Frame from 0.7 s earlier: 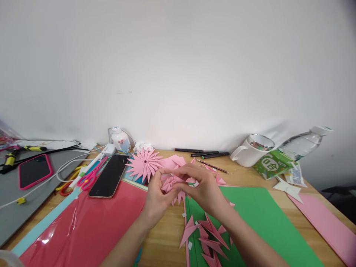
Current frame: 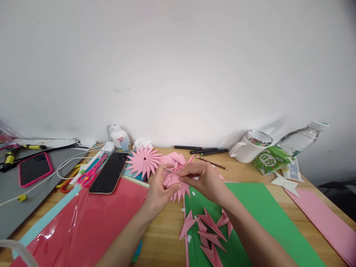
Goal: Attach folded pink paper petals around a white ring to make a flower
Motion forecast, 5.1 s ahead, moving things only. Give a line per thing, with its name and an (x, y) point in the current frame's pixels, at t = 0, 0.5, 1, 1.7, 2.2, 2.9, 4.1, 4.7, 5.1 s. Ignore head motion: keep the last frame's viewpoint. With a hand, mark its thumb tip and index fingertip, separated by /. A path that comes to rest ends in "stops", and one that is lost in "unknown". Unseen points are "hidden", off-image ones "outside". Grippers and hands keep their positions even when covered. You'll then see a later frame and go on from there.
left hand: (180, 184)/(174, 168) (180, 185)/(175, 179) (181, 184)/(176, 187) (178, 183)/(173, 185) (176, 182)/(173, 185) (175, 182)/(172, 185) stops
right hand: (180, 178)/(176, 178) (181, 179)/(178, 180) (184, 181)/(181, 183) (183, 178)/(176, 184) stops

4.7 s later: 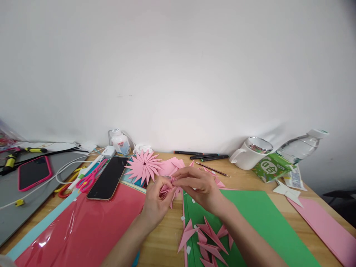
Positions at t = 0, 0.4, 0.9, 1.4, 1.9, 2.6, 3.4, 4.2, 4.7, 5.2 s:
right hand: (181, 185)/(172, 188) (181, 185)/(174, 190) (180, 183)/(178, 184) (180, 185)/(178, 186) (182, 185)/(181, 189) (182, 184)/(181, 188) (183, 187)/(181, 192) (181, 186)/(180, 190) (199, 167)/(200, 171) (181, 182)/(175, 181)

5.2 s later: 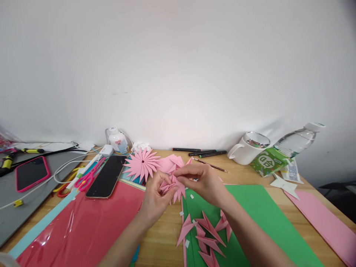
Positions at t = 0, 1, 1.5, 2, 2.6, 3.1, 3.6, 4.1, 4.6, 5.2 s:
fan of folded pink paper petals: (173, 188) (172, 189) (171, 185) (173, 189) (175, 196) (175, 193) (177, 190) (174, 187) (173, 183) (173, 183)
left hand: (175, 186)/(168, 187) (177, 187)/(170, 188) (179, 184)/(170, 171) (180, 189)/(176, 175) (181, 195)/(183, 182) (180, 188)/(180, 176) unknown
right hand: (178, 178)/(172, 178) (177, 183)/(173, 183) (172, 188)/(170, 181) (171, 187)/(172, 185) (171, 185)/(175, 187) (173, 183)/(171, 180) (176, 184)/(174, 177) (181, 181)/(172, 175) (182, 177)/(177, 181) (180, 180)/(176, 182)

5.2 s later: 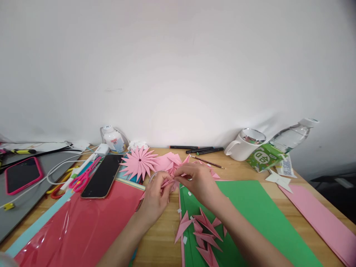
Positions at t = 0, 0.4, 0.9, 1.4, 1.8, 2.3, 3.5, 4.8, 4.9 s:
fan of folded pink paper petals: (171, 182) (171, 182) (170, 183) (167, 184) (167, 184) (169, 180) (171, 165) (174, 168) (174, 168)
left hand: (170, 183)/(172, 182) (171, 183)/(172, 185) (169, 183)/(170, 183) (168, 182)/(169, 183) (168, 182)/(169, 186) (172, 178)/(164, 175) (167, 174)/(161, 176) (167, 181)/(163, 173) (166, 181)/(162, 173)
right hand: (177, 178)/(174, 180) (177, 177)/(175, 182) (177, 176)/(171, 180) (177, 176)/(171, 178) (177, 176)/(173, 179) (176, 176)/(169, 172) (168, 175)/(170, 171) (169, 178)/(172, 179) (168, 178)/(172, 180)

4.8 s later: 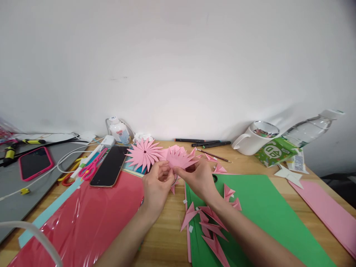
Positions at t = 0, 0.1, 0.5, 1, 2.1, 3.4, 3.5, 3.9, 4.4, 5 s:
left hand: (173, 172)/(169, 164) (172, 172)/(168, 165) (171, 172)/(168, 165) (171, 173)/(168, 166) (177, 166)/(172, 164) (180, 169)/(173, 173) (180, 169)/(172, 172) (182, 169)/(174, 177) (175, 163)/(175, 173) (177, 166)/(175, 173)
right hand: (175, 169)/(178, 170) (175, 169)/(178, 171) (174, 170)/(181, 179) (174, 170)/(182, 178) (177, 174)/(179, 169) (175, 176)/(181, 171) (174, 174)/(182, 171) (174, 177)/(189, 175) (177, 173)/(182, 170) (180, 171)/(185, 168)

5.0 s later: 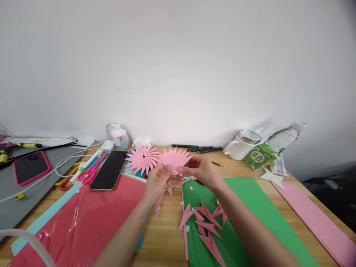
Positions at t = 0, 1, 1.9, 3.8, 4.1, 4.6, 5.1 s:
fan of folded pink paper petals: (175, 159) (174, 162) (183, 163) (188, 173) (189, 174) (190, 172) (192, 176)
left hand: (177, 167)/(174, 174) (178, 174)/(174, 176) (182, 170)/(178, 173) (190, 182)/(181, 185) (192, 181)/(182, 186) (195, 187)/(188, 185) (197, 192)/(182, 194)
right hand: (179, 172)/(182, 170) (179, 175)/(179, 168) (178, 167)/(184, 165) (187, 185)/(187, 180) (187, 185)/(189, 182) (189, 183)/(188, 178) (193, 176)/(194, 179)

